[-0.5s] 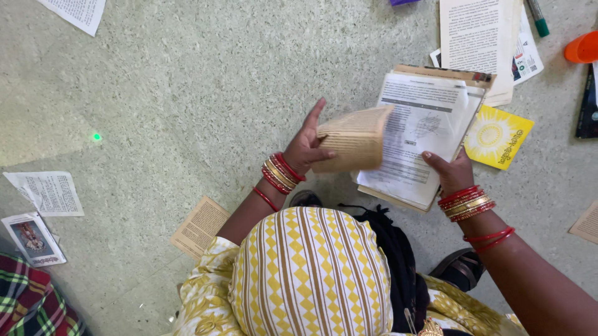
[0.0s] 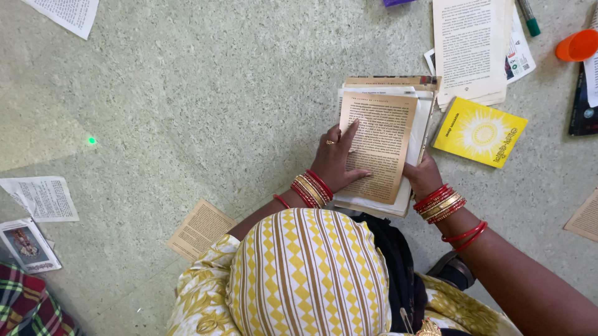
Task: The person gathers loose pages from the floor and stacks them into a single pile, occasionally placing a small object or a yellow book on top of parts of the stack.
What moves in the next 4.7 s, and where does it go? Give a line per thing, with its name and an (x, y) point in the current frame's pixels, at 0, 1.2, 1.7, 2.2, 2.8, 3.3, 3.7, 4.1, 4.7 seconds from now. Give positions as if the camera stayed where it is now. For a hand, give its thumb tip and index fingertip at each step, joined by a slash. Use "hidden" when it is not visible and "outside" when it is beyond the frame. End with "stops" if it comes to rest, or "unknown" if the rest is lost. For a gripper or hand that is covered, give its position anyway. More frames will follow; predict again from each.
stack of mixed papers and books: (388, 145) (296, 124) (297, 128) (298, 128) (296, 128) (295, 128) (298, 127) (315, 140) (324, 144)
tan printed page: (376, 147) (294, 130) (296, 132) (296, 135) (294, 135) (293, 135) (297, 133) (304, 146) (285, 131)
bunch of cream printed pages: (470, 45) (470, 45) (476, 44) (484, 45) (454, 74) (427, 100) (406, 114) (345, 156) (324, 153)
small yellow book: (479, 133) (469, 147) (452, 186) stops
left hand: (370, 175)/(355, 122) (288, 137)/(283, 126) (288, 138)/(283, 131) (289, 139)/(284, 133) (287, 138)/(284, 133) (285, 138)/(282, 133) (289, 139)/(286, 131) (309, 149)/(308, 143) (317, 153)/(316, 149)
right hand: (396, 160)/(397, 149) (466, 133)/(486, 119) (476, 82)/(522, 67) (473, 84)/(510, 76) (472, 114)/(487, 103) (442, 137)/(447, 124) (414, 147)/(416, 133) (361, 171)/(364, 155) (347, 167)/(354, 149)

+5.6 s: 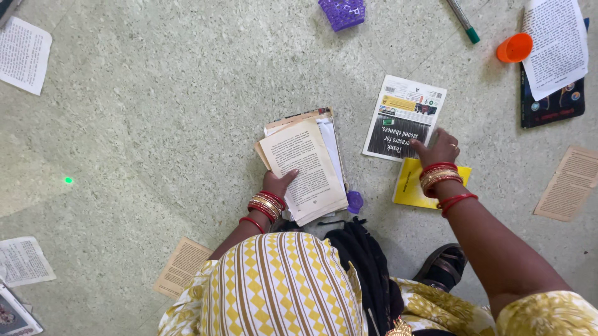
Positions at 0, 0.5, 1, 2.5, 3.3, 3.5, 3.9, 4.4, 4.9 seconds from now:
bunch of cream printed pages: (304, 171) (302, 170) (297, 174) (318, 205) stops
white notebook with black slogan panel: (405, 119) (376, 126) (344, 147) (305, 161) (309, 164) (306, 164) (306, 162) (323, 139) (328, 146)
small yellow book: (425, 185) (425, 185) (425, 185) (425, 185) (421, 194) (412, 190) (386, 160) (300, 158) (300, 165)
left hand: (296, 171)/(295, 169) (294, 172)/(293, 170) (286, 165)/(289, 165) (291, 166)/(269, 143) (288, 169)/(269, 146) (285, 170)/(269, 147) (272, 157)/(273, 151) (285, 164)/(276, 153) (284, 176)/(265, 151)
right hand: (413, 144)/(438, 128) (392, 135)/(408, 116) (368, 154)/(364, 145) (334, 182)/(338, 151) (425, 200)/(436, 170) (418, 188)/(417, 171) (364, 195)/(364, 189) (349, 178)/(350, 147) (332, 190)/(331, 167)

